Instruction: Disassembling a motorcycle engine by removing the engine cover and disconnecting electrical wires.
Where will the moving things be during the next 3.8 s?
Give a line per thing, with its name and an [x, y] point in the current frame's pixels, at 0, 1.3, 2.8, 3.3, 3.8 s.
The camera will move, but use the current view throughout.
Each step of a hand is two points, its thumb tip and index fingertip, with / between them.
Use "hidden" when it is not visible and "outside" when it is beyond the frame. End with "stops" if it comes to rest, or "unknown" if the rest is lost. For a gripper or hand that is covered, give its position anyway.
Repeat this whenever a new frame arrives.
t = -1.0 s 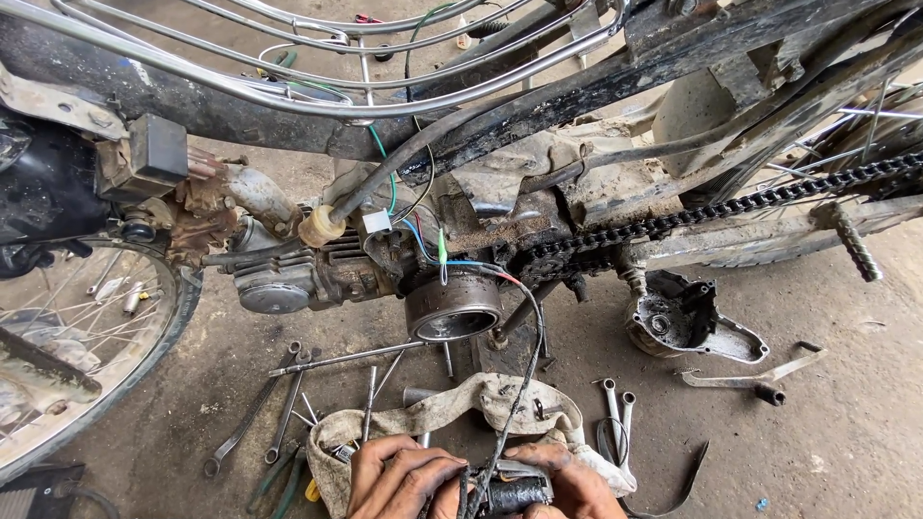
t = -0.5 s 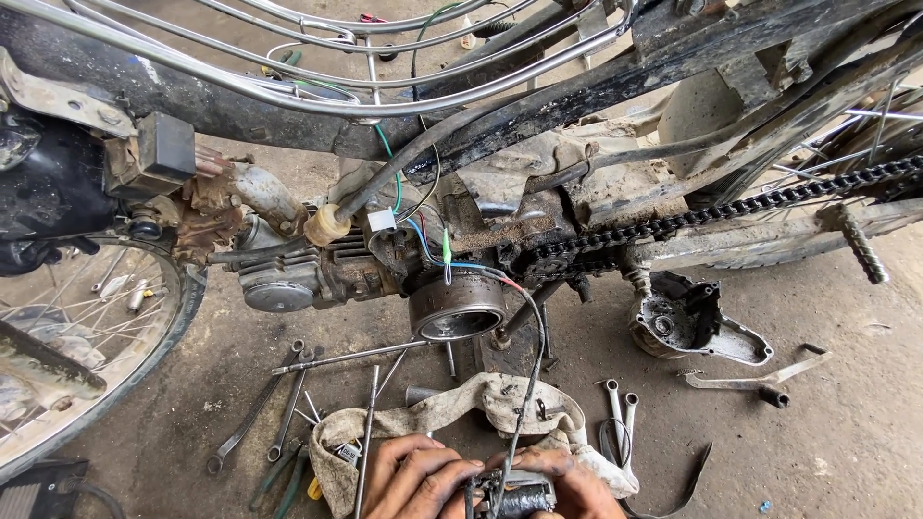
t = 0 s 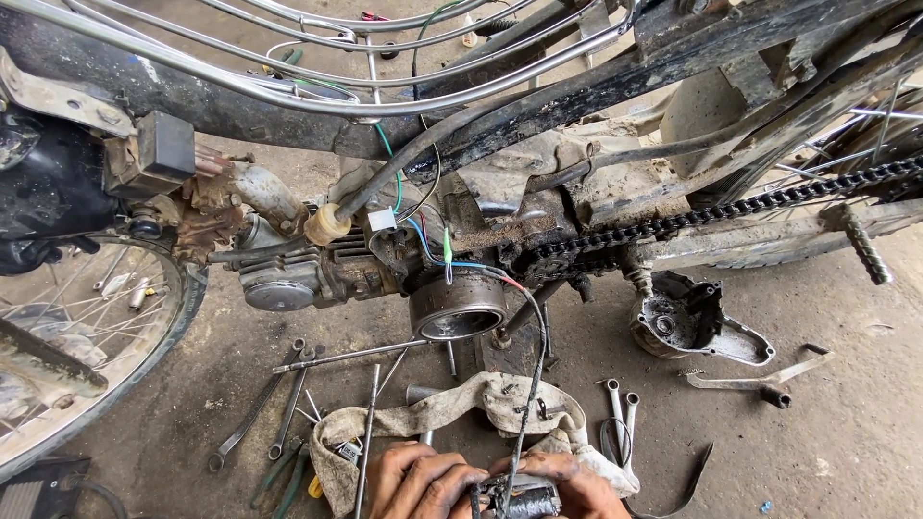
stator plate with coils and attached wire: [516, 499] [501, 489] [489, 464] [478, 479] [473, 484]
left hand: [477, 474]/[478, 468] [462, 473]/[461, 450] unknown
right hand: outside/[515, 472] [542, 494]/[510, 447] [536, 472]/[519, 425] outside/[509, 441] [488, 515]/[477, 451]

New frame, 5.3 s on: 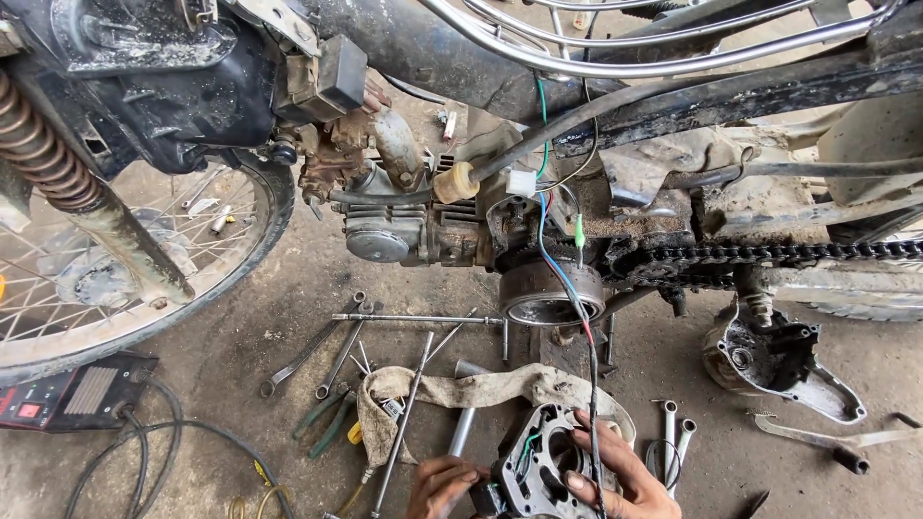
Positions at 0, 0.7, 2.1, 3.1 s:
stator plate with coils and attached wire: [545, 469] [545, 466] [546, 461] [537, 437]
left hand: [482, 489]/[475, 467] [475, 482]/[475, 474] [469, 497]/[472, 453] [442, 462]/[452, 453]
right hand: [573, 495]/[578, 438] [573, 478]/[569, 434] [567, 490]/[593, 437] [564, 468]/[551, 429]

